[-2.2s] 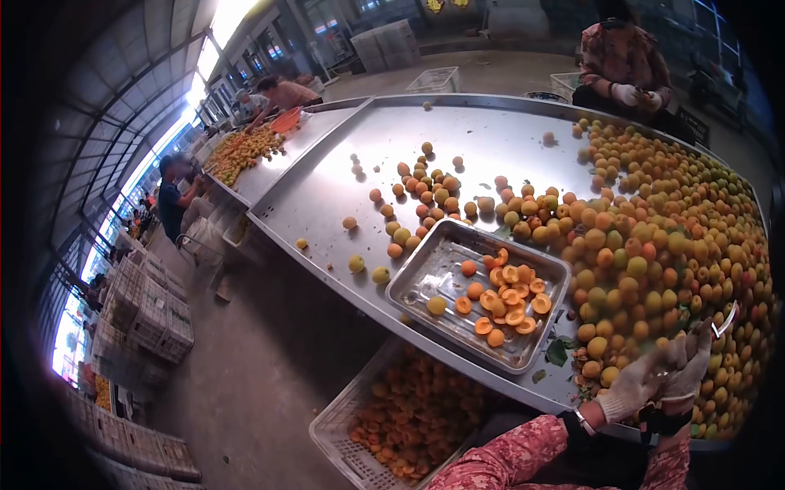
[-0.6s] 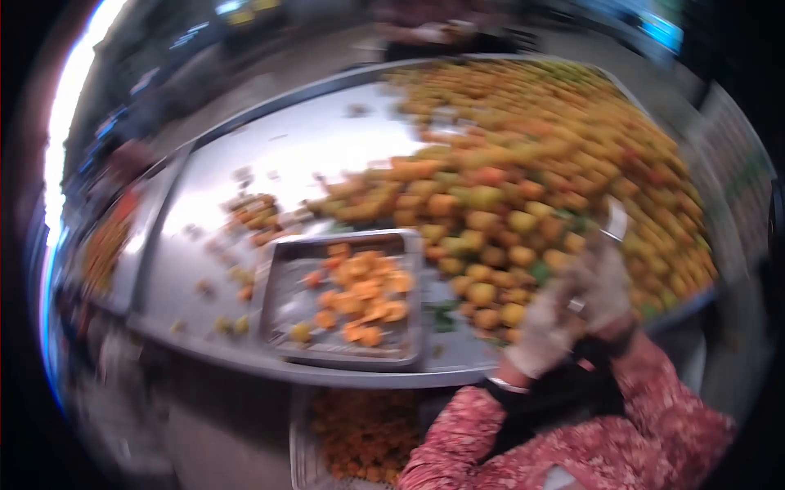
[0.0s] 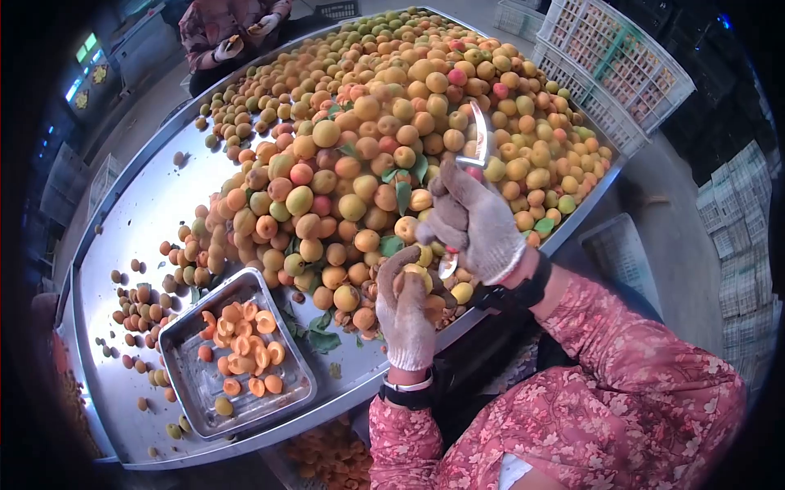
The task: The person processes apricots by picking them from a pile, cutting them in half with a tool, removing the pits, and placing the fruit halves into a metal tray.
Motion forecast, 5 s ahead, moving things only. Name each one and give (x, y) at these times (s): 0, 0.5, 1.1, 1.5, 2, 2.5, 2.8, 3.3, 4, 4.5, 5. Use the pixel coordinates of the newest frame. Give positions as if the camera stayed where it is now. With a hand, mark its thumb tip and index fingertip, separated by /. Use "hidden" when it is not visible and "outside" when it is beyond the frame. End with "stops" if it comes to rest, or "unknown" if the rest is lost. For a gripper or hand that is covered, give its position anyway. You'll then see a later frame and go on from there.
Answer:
red-handled curved pitting knife: (473, 160) (423, 261) (488, 218) (510, 255) (539, 266) (525, 294) (527, 300) (516, 319) (500, 312) (500, 300) (524, 308)
greenish-yellow apricot: (412, 282) (328, 321) (240, 356) (271, 384) stops
yellow-orange apricot: (346, 298) (346, 298) (346, 298) (347, 296) (373, 299) (488, 324) (498, 331) (469, 330) (471, 323) (467, 320) (463, 310)
left hand: (414, 274)/(411, 252) (427, 273)/(397, 240) (247, 352)/(224, 341) (391, 318)/(383, 295) (398, 312)/(392, 291) (520, 336)/(495, 300) (534, 346)/(500, 316) (484, 342)/(476, 311) (480, 332)/(465, 311) (484, 324)/(471, 301) (491, 313)/(471, 290)
right hand: (452, 164)/(445, 188) (417, 282)/(423, 260) (478, 240)/(481, 244) (515, 272)/(507, 278) (547, 279)/(534, 290) (530, 321)/(508, 311) (531, 319)/(512, 315) (529, 334)/(523, 327) (503, 334)/(504, 323) (505, 302)/(515, 336) (536, 327)/(526, 325)

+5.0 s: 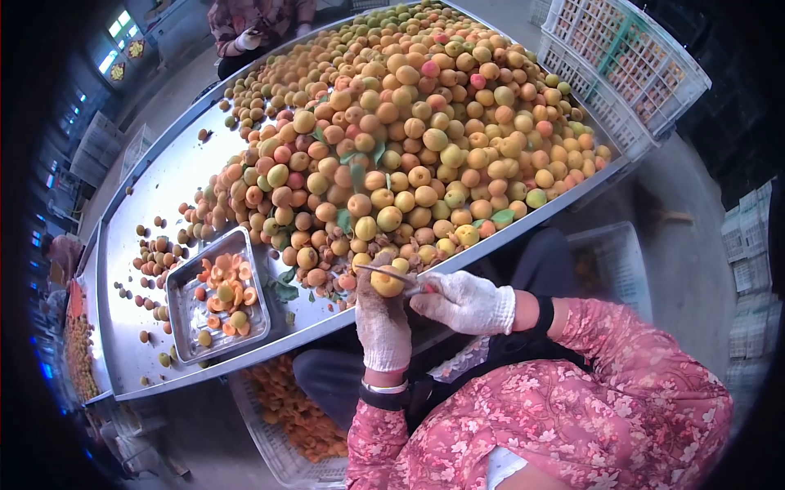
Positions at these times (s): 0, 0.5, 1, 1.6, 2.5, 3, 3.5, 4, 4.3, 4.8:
left hand: (386, 282)/(380, 260) (354, 277)/(372, 255) (357, 286)/(380, 264) (358, 278)/(384, 250) (366, 284)/(389, 254) (371, 274)/(396, 255) (379, 268)/(404, 251) (386, 266)/(385, 247) (385, 264)/(386, 244) (394, 276)/(384, 249)
right hand: (414, 302)/(421, 301) (411, 308)/(428, 300) (407, 309)/(418, 300) (405, 310)/(416, 296) (413, 312)/(419, 302) (417, 304)/(422, 293) (419, 298)/(425, 286) (404, 299)/(408, 284) (404, 296)/(404, 304) (409, 304)/(417, 285)

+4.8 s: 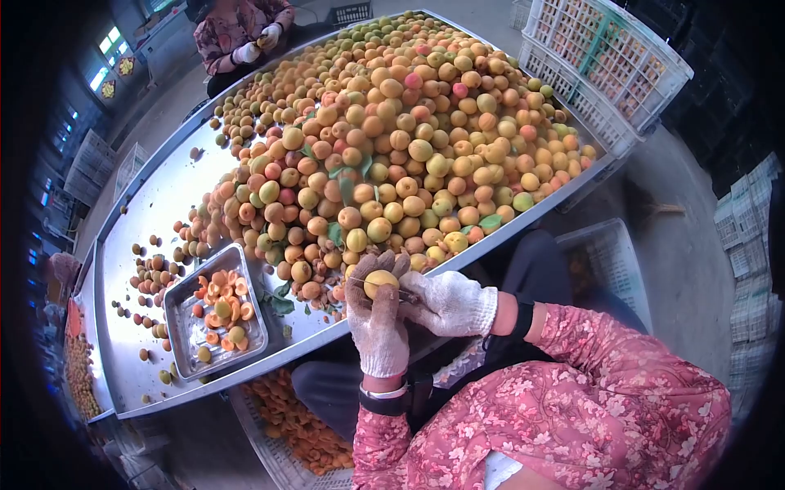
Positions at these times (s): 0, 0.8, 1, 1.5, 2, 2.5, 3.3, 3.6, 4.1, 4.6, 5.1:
red-handled curved pitting knife: (405, 294) (396, 294) (400, 298) (409, 298) (404, 275) (413, 275) (412, 215) (423, 228) (448, 205) (445, 220) (390, 262)
yellow-orange apricot: (381, 285) (385, 291) (384, 292) (390, 294) (390, 290) (388, 288) (390, 300) (395, 302) (401, 309) (405, 310) (383, 285)
left hand: (384, 284)/(373, 258) (390, 291)/(374, 264) (390, 296)/(375, 263) (392, 317)/(381, 271) (381, 302)/(378, 264) (363, 297)/(370, 272) (399, 293)/(375, 274) (413, 293)/(388, 277) (427, 305)/(404, 288) (434, 308)/(419, 284) (402, 288)/(390, 272)
right hand: (400, 310)/(407, 292) (396, 317)/(397, 321) (396, 318)/(397, 309) (407, 319)/(411, 301) (390, 303)/(395, 269) (399, 305)/(403, 281) (375, 234)/(375, 218) (387, 242)/(391, 223) (419, 210)/(422, 215) (420, 220)/(433, 236) (380, 291)/(394, 263)

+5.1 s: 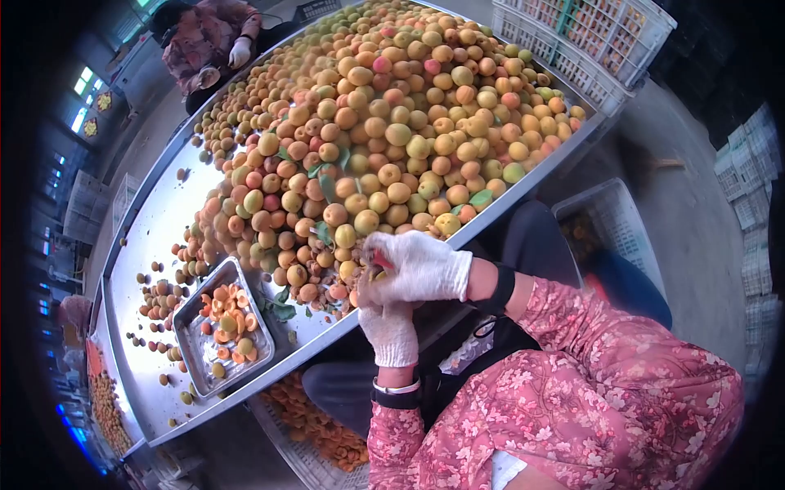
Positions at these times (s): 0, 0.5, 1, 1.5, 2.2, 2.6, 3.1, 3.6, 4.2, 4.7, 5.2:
red-handled curved pitting knife: (373, 257) (376, 250) (363, 239) (397, 218) (394, 238) (383, 243) (398, 234) (392, 282) (404, 291) (405, 293) (395, 261)
yellow-orange apricot: (379, 277) (382, 300) (323, 306) (246, 356) stops
golden-yellow apricot: (348, 271) (348, 271) (348, 271) (348, 271) hidden hidden hidden (368, 288) (371, 300) (373, 303) (371, 308)
left hand: (392, 281)/(379, 266) (348, 288)/(355, 267) (290, 301)/(300, 284) (308, 282)/(302, 277) (351, 265)/(338, 273) (350, 267)/(331, 274) (313, 254)/(311, 244) (330, 285)/(360, 269) (381, 301)/(364, 284) (394, 306)/(364, 288) (397, 312)/(360, 288)
right hand: (366, 289)/(379, 257) (370, 283)/(369, 252) (350, 274)/(357, 259) (390, 227)/(389, 230) (391, 253)/(390, 252) (377, 259)/(379, 259) (396, 240)/(389, 249) (398, 299)/(391, 281) (407, 311)/(405, 297) (404, 313)/(401, 297) (393, 283)/(404, 270)

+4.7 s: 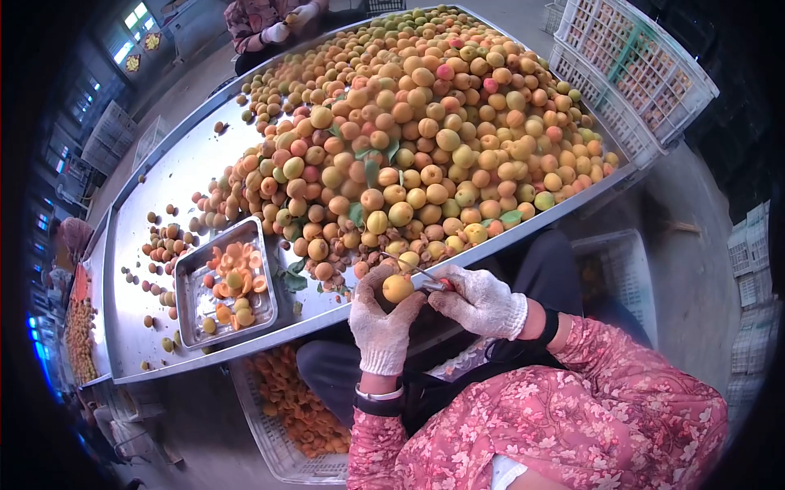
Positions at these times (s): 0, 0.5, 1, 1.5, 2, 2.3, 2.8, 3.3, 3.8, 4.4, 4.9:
red-handled curved pitting knife: (434, 283) (430, 251) (416, 292) (427, 296) (423, 300) (421, 302) (444, 304) (446, 311) (435, 310) (439, 301) (440, 303)
golden-yellow apricot: (397, 288) (396, 292) (401, 295) (420, 293) (412, 307) (408, 313) (409, 301) (409, 303) (409, 296) (414, 283) (416, 286)
left hand: (419, 295)/(391, 272) (420, 301)/(390, 270) (421, 304)/(394, 276) (420, 313)/(394, 281) (409, 325)/(391, 299) (413, 321)/(399, 297) (430, 310)/(405, 283) (429, 316)/(406, 287) (415, 295)/(415, 276) (418, 283)/(419, 258) (389, 280)/(421, 258)
right hand: (430, 300)/(428, 286) (426, 271)/(436, 263) (419, 312)/(425, 297) (423, 309)/(420, 296) (413, 316)/(405, 301) (415, 310)/(420, 320) (444, 321)/(454, 314) (443, 330)/(455, 321) (431, 327)/(442, 314) (433, 318)/(442, 304) (432, 317)/(439, 295)

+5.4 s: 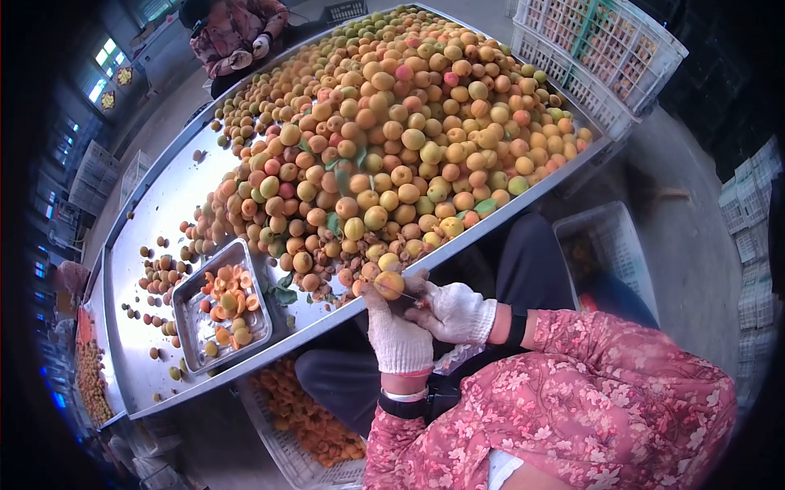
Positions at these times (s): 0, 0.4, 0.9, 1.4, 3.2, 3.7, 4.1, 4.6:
red-handled curved pitting knife: (413, 300) (412, 296) (410, 297) (407, 292) (406, 214) (405, 234) (400, 246) (392, 303)
golden-yellow apricot: (389, 285) (385, 286) (383, 287) (380, 281) (400, 318) (406, 326) (401, 325) (404, 316)
left hand: (361, 286)/(391, 263) (364, 287)/(376, 264) (381, 282)/(391, 269) (375, 281)/(384, 258) (393, 304)/(390, 275) (363, 302)/(389, 286) (353, 304)/(382, 287) (349, 299)/(391, 276)
right hand: (408, 314)/(412, 292) (409, 315)/(412, 295) (404, 320)/(412, 305) (405, 310)/(410, 293) (377, 233)/(376, 229) (378, 250)/(376, 243) (371, 263)/(370, 255) (398, 331)/(379, 301)

